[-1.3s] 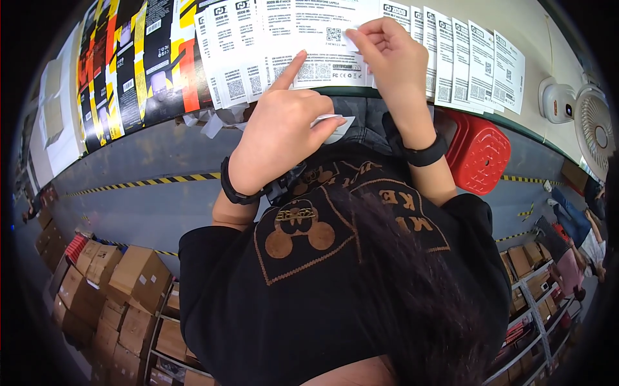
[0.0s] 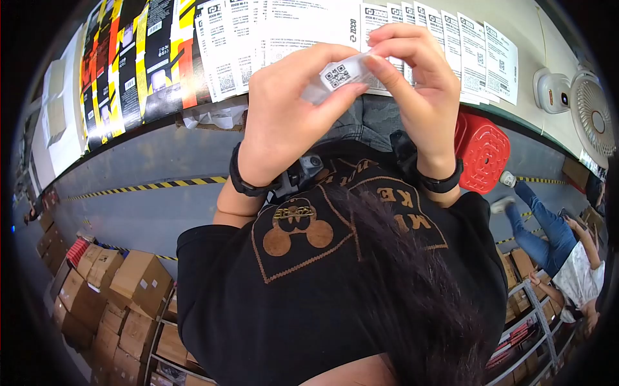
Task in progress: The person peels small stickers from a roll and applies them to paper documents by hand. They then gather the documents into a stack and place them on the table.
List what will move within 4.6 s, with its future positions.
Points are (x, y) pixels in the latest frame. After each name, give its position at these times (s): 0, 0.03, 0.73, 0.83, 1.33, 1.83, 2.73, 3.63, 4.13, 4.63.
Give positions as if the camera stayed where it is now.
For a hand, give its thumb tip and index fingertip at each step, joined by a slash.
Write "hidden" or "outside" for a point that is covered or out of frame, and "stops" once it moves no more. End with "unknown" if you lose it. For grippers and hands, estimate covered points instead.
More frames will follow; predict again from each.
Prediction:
strip of QR sticker backing paper: (324, 87) (323, 87) (344, 83) (357, 84) (333, 101) (313, 108) (183, 185) (181, 163) (184, 180) hidden
small QR code sticker: (342, 74) (345, 72) outside (406, 0) outside outside outside outside outside hidden
small QR code sticker: hidden hidden (344, 58) (355, 60) (340, 24) (348, 6) outside outside outside hidden
left hand: (351, 69)/(341, 59) (352, 71)/(341, 61) (345, 69)/(337, 50) (355, 70)/(344, 54) (334, 89)/(320, 92) (307, 93)/(297, 98) (158, 195)/(153, 199) (158, 176)/(153, 185) (163, 189)/(160, 197) unknown
right hand: (374, 60)/(375, 38) (378, 55)/(379, 35) (360, 54)/(403, 0) (375, 49)/outside (360, 29)/outside (368, 23)/outside (344, 22)/outside (338, 25)/outside (340, 26)/outside unknown

